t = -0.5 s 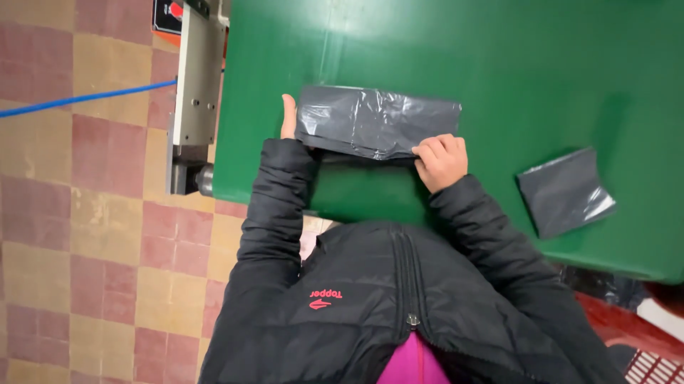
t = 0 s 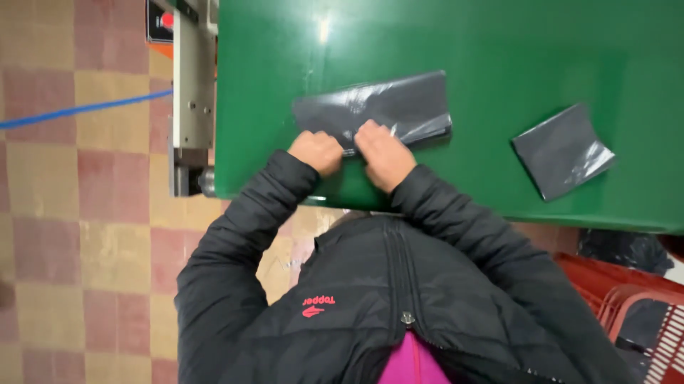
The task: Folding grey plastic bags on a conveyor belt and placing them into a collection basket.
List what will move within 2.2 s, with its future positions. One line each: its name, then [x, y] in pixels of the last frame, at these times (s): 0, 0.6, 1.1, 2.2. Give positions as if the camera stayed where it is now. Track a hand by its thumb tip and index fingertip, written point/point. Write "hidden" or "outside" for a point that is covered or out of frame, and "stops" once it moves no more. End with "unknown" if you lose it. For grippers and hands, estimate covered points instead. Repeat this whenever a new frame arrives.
grey plastic bag: [374, 111] [406, 122] [447, 137] [574, 148]
left hand: [337, 157]/[335, 153] [384, 107]/[369, 106] [429, 116]/[420, 109] [571, 131]/[558, 111]
right hand: [377, 157]/[364, 134] [417, 140]/[414, 129] [449, 154]/[460, 147] [580, 164]/[612, 158]

